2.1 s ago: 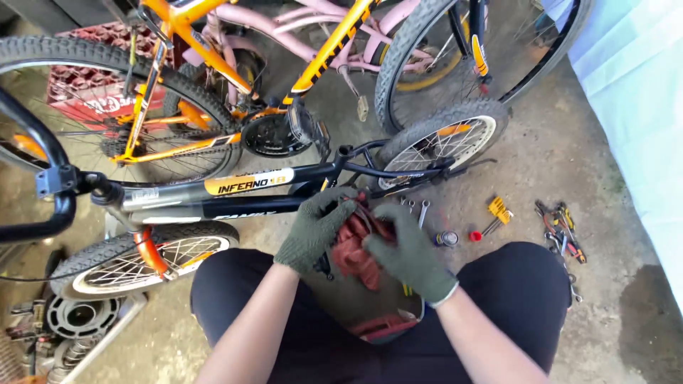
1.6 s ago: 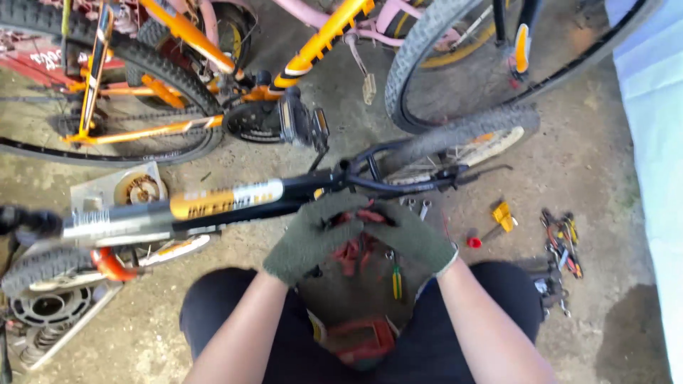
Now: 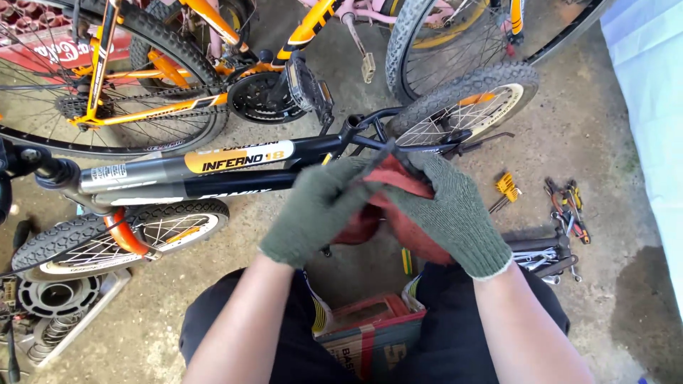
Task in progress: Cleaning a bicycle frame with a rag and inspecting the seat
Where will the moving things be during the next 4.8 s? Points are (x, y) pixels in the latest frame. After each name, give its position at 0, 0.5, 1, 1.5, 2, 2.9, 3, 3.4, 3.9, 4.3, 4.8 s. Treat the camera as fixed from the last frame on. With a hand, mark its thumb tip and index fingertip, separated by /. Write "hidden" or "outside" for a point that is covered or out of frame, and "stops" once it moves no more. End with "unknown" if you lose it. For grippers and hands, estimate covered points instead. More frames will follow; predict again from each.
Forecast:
red rag with dark trim: (393, 205) (324, 172) (327, 127) (329, 123) (351, 107) (273, 111) (291, 129) (310, 149) (284, 152) (310, 144) (243, 159)
left hand: (370, 198)/(381, 159) (296, 141)/(287, 156) (296, 107)/(262, 73) (316, 145)/(293, 101) (320, 148)/(298, 107) (264, 129)/(210, 80) (282, 138)/(240, 83) (311, 147)/(309, 133) (272, 147)/(261, 145) (305, 156)/(311, 132) (209, 147)/(212, 143)
right hand: (397, 200)/(398, 159) (411, 178)/(413, 162) (338, 155)/(346, 114) (352, 134)/(354, 113) (399, 100)/(396, 88) (337, 192)/(340, 149) (341, 200)/(337, 163) (361, 214)/(362, 195) (379, 200)/(379, 175) stops

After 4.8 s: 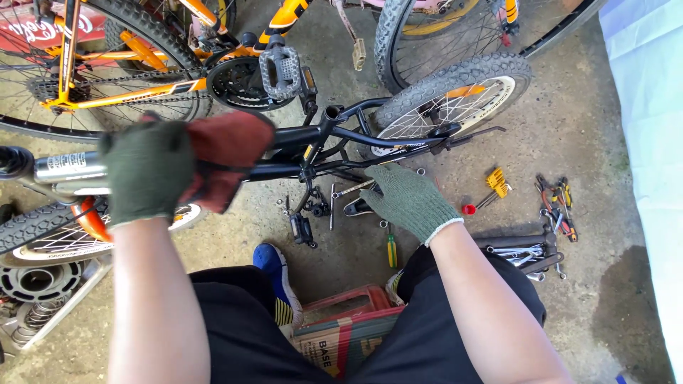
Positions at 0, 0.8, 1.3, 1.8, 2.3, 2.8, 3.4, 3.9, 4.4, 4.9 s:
red rag with dark trim: (222, 151) (334, 172) (348, 210) (352, 210) (342, 167) (327, 139) (406, 193) (373, 238) (345, 252) (292, 205)
left hand: (184, 139)/(188, 134) (327, 190)/(335, 181) (334, 207)/(341, 184) (349, 235)/(352, 174) (303, 186)/(314, 154) (262, 160)/(254, 102) (345, 182)/(374, 204) (350, 196)/(357, 150) (324, 258)/(337, 211) (257, 234)/(253, 199)
right hand: (366, 196)/(370, 171) (346, 200)/(364, 138) (373, 203)/(372, 164) (372, 199)/(372, 166) (388, 163)/(385, 116) (394, 146)/(386, 125) (416, 203)/(418, 147) (435, 233)/(387, 158) (376, 223)/(351, 184) (368, 195)/(361, 167)

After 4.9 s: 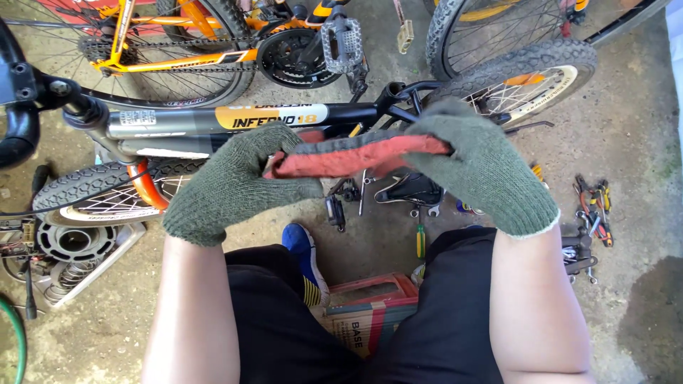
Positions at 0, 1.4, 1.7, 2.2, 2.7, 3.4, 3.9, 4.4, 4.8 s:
red rag with dark trim: (352, 156) (267, 127) (233, 126) (263, 114) stops
black and white bicycle seat: (412, 191) (412, 191) (412, 191) (412, 191) (412, 191) (424, 160) (414, 190) (473, 103) (441, 72)
left hand: (302, 192)/(302, 157) (242, 94)/(232, 55) (291, 132)/(282, 97) (300, 120)/(293, 81) (407, 159)/(416, 131) (403, 138)/(409, 111) (397, 135)/(399, 117) (392, 124)/(396, 105) (407, 155)/(403, 139)
right hand: (415, 162)/(410, 133) (310, 141)/(308, 98) (315, 133)/(316, 88) (384, 166)/(384, 160) (404, 190)/(397, 190) (412, 182)/(408, 179) (416, 192)/(402, 187) (480, 107)/(468, 93) (457, 66)/(442, 61)

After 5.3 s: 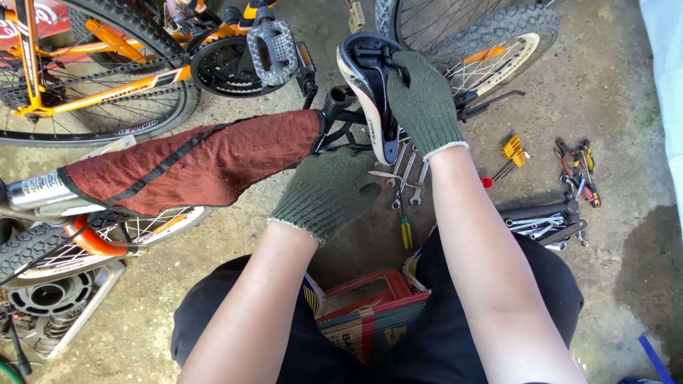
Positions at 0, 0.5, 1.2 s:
black and white bicycle seat: (371, 91) (375, 88) (387, 87)
left hand: (370, 187)/(367, 162) (368, 180)/(370, 155) (353, 179)/(354, 154)
right hand: (395, 75)/(396, 58) (396, 77)/(407, 58) (391, 189)/(390, 181)

